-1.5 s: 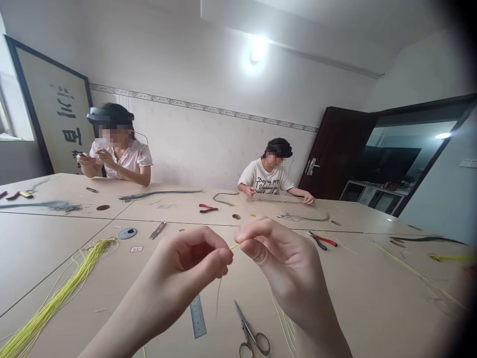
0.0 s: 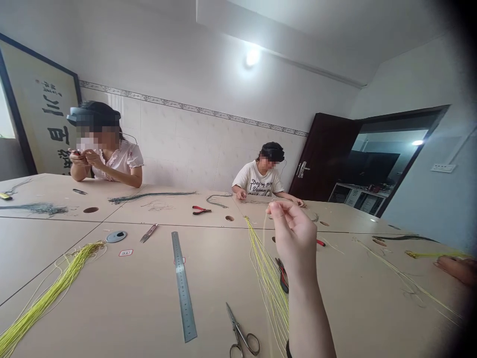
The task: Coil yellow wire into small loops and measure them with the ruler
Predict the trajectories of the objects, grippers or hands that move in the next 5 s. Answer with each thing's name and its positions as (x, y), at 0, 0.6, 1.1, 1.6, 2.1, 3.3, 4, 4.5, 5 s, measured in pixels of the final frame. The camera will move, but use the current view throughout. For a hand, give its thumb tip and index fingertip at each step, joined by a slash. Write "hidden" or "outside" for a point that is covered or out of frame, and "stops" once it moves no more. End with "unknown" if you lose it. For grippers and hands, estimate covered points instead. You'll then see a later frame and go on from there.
yellow wire with small hook loop: (267, 215) (225, 244) (218, 242) (192, 233) (197, 252) (202, 257) (193, 227) (186, 220) (180, 224)
red and black pliers: (282, 275) (282, 275) (282, 275) (282, 275) (281, 275) (292, 267) (271, 240) hidden hidden
right hand: (271, 201)/(268, 210) (230, 238)/(227, 251) (225, 241)/(221, 252) (249, 247)/(254, 253) (293, 279)/(300, 280) (308, 265)/(304, 265) (300, 245)/(293, 245) (186, 248)/(181, 243) (196, 258)/(189, 238)

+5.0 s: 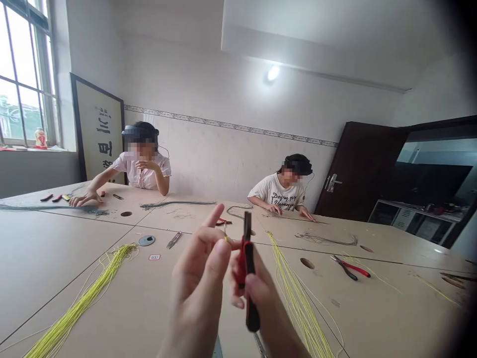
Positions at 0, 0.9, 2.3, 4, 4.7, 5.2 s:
yellow wire with small hook loop: (226, 235) (254, 260) (254, 235) (262, 262) (270, 267) (285, 255)
red and black pliers: hidden (292, 278) (273, 266) (259, 295) (269, 295) (269, 295)
left hand: (226, 236)/(231, 254) (246, 258)/(242, 284) (238, 279)/(227, 310) (247, 268)/(254, 287) (251, 272)/(263, 292) (258, 303)/(259, 332)
right hand: (236, 271)/(226, 249) (272, 271)/(272, 274) (265, 276)/(268, 286) (246, 244)/(241, 254) (274, 271)/(272, 277) (292, 257)/(288, 262)

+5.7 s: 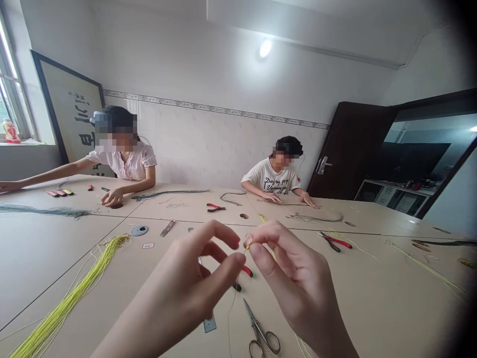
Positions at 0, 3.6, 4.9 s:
yellow wire with small hook loop: (247, 247) (227, 264) hidden
left hand: (242, 250)/(241, 261) (245, 270)/(209, 295) unknown

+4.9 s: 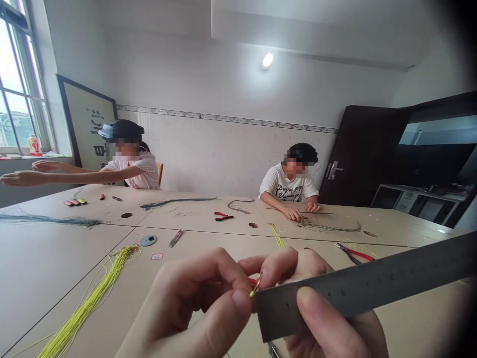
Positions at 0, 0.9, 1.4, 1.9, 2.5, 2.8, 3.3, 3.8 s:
yellow wire with small hook loop: hidden (248, 285) (243, 276) (247, 272) (234, 244) (247, 260) (228, 230) (245, 240)
steel ruler: hidden (365, 292) (356, 293) (332, 324) (363, 308) (273, 209) (212, 225) (227, 227)

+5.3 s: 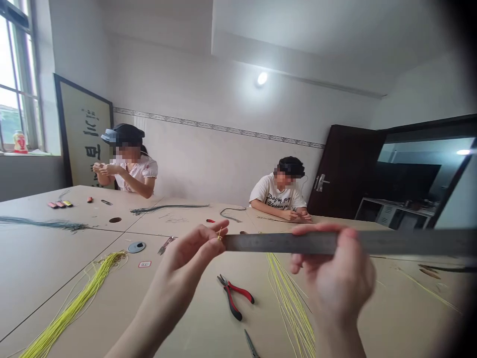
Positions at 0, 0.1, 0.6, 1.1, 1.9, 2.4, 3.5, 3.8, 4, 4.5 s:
yellow wire with small hook loop: (220, 236) (210, 234) (172, 237) (231, 260) (248, 283) (247, 285) (249, 291) stops
steel ruler: (347, 243) (333, 256) (281, 279) (340, 305) (356, 319) stops
left hand: (222, 234)/(222, 253) (208, 233)/(211, 250) (172, 237)/(180, 249) (226, 254)/(234, 278) (249, 284)/(261, 321) (248, 279)/(259, 309) (267, 284)/(250, 323) (260, 286)/(246, 323) stops
right hand: (338, 225)/(308, 229) (363, 237)/(325, 244) (244, 259)/(221, 274) (307, 283)/(293, 296) (335, 278)/(314, 309) (342, 286)/(318, 319) (333, 278)/(313, 311) (337, 282)/(317, 315) (336, 279)/(312, 309) (338, 281)/(315, 309)

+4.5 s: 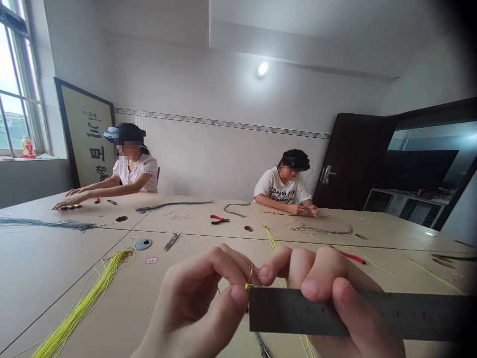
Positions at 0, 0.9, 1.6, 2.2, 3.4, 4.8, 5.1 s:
left hand: (262, 279)/(245, 317) (257, 277)/(243, 316) (267, 281)/(246, 318) (266, 284)/(243, 323) (265, 282)/(244, 317) (274, 280)/(245, 316) (270, 281)/(244, 319)

